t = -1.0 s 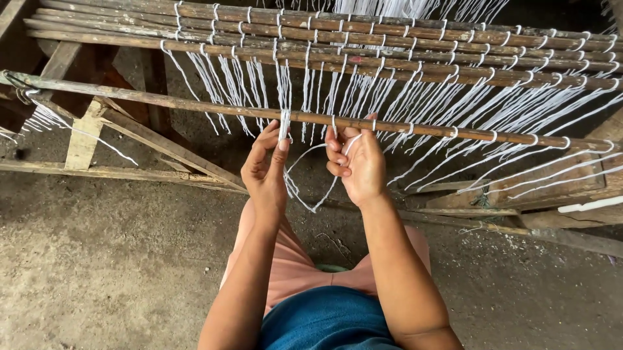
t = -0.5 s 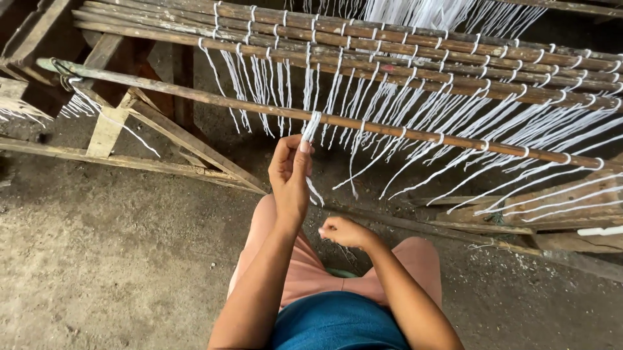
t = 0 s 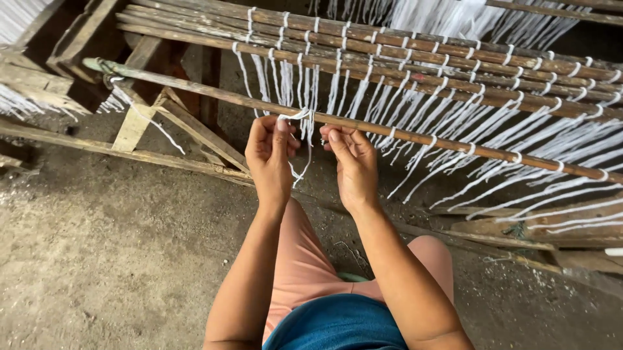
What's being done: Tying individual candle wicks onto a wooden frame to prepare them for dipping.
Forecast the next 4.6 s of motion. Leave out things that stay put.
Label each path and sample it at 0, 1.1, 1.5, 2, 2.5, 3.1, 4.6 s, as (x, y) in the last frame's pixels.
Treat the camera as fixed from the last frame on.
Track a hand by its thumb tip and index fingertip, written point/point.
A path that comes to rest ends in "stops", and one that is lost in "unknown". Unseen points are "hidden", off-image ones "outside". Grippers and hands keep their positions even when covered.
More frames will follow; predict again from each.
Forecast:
bunch of white wicks: (292, 119) (270, 120) (267, 121) (269, 124) (263, 123) (251, 117) (228, 106)
single white wick: (311, 146) (337, 148) stops
left hand: (281, 122)/(286, 124) (264, 125)/(275, 129) (260, 131)/(269, 131) (268, 142)/(264, 133) (249, 131)/(256, 131) (246, 133)/(249, 131) (223, 116)/(231, 118)
right hand: (331, 132)/(326, 128) (350, 129)/(318, 132) (320, 149)/(300, 163) (284, 159)/(276, 166) (283, 119)/(281, 124) (244, 130)/(247, 115) (290, 110)/(260, 122)

